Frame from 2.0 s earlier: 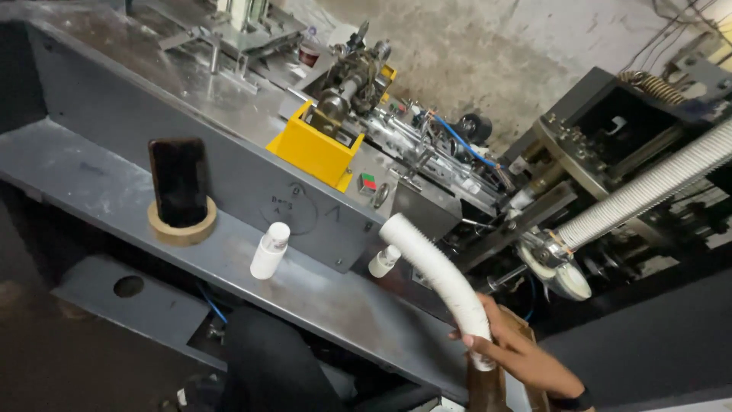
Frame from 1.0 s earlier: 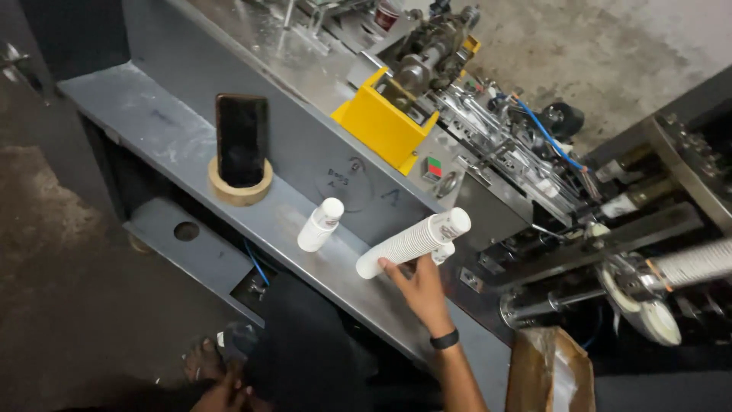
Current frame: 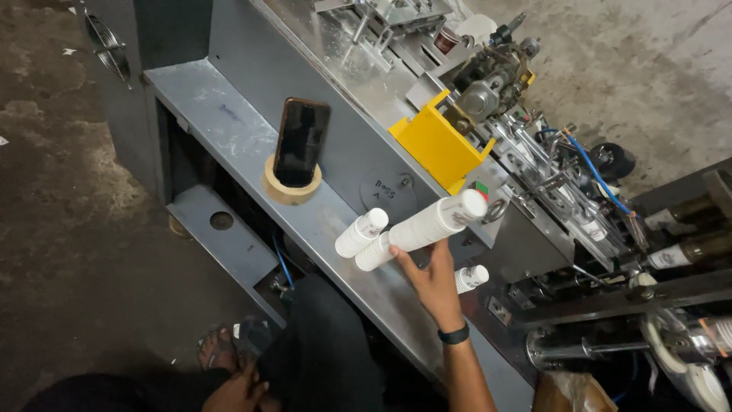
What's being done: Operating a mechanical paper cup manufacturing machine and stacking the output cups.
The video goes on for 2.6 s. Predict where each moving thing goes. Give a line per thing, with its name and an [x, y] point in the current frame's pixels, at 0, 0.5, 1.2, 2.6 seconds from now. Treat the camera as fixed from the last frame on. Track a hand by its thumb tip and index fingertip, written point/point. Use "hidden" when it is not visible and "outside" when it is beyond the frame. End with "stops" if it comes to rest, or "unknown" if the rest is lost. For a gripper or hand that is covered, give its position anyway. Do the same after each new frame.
long stack of white paper cups: [421, 229] [417, 272] [475, 266] [448, 258]
right hand: [394, 251]/[416, 222] [415, 281]/[431, 254] [441, 271]/[472, 248] [427, 266]/[458, 237]

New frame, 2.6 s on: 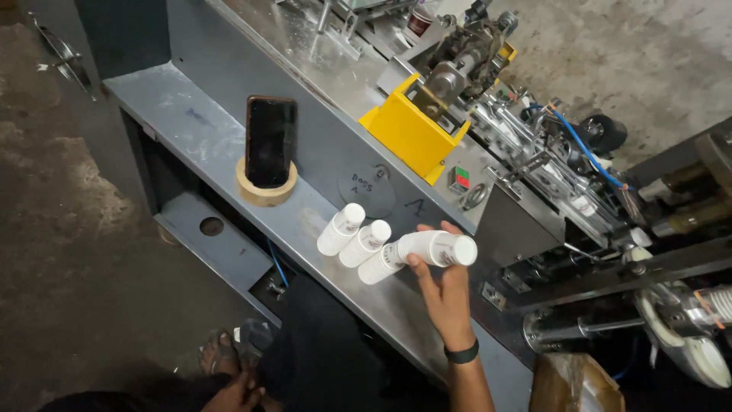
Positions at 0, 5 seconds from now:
long stack of white paper cups: [435, 248] [466, 276]
left hand: [262, 388]/[256, 366] [253, 396]/[243, 388]
right hand: [414, 258]/[444, 226] [417, 294]/[429, 276]

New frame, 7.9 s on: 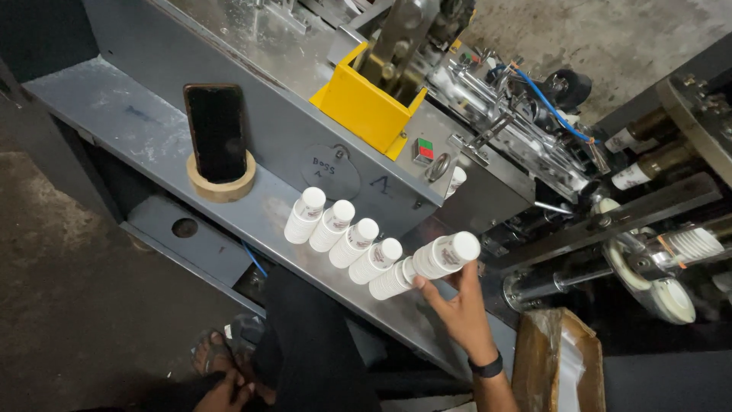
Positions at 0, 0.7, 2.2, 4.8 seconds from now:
long stack of white paper cups: [444, 255] [421, 260] [434, 263] [479, 177]
right hand: [418, 281]/[443, 246] [407, 282]/[428, 251] [418, 279]/[443, 248] [454, 187]/[489, 173]

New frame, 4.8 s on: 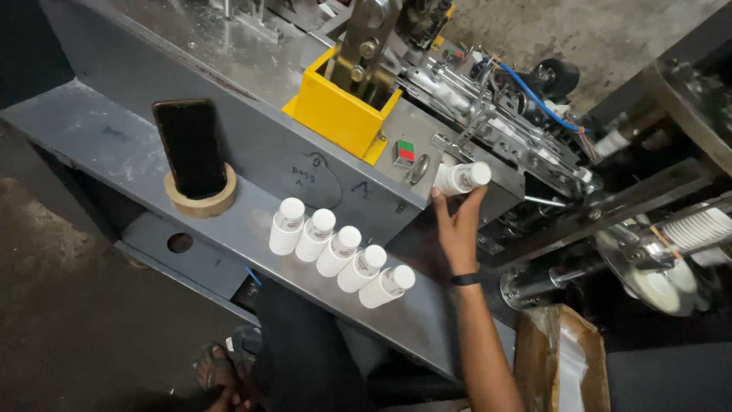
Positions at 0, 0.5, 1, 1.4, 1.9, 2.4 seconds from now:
long stack of white paper cups: [461, 179] [460, 173] [463, 182] [500, 235] [436, 282] [421, 299]
right hand: [435, 191]/[471, 173] [433, 189]/[458, 170] [437, 199]/[462, 183] [468, 238]/[500, 216] [425, 296]/[444, 265] [410, 319]/[422, 280]

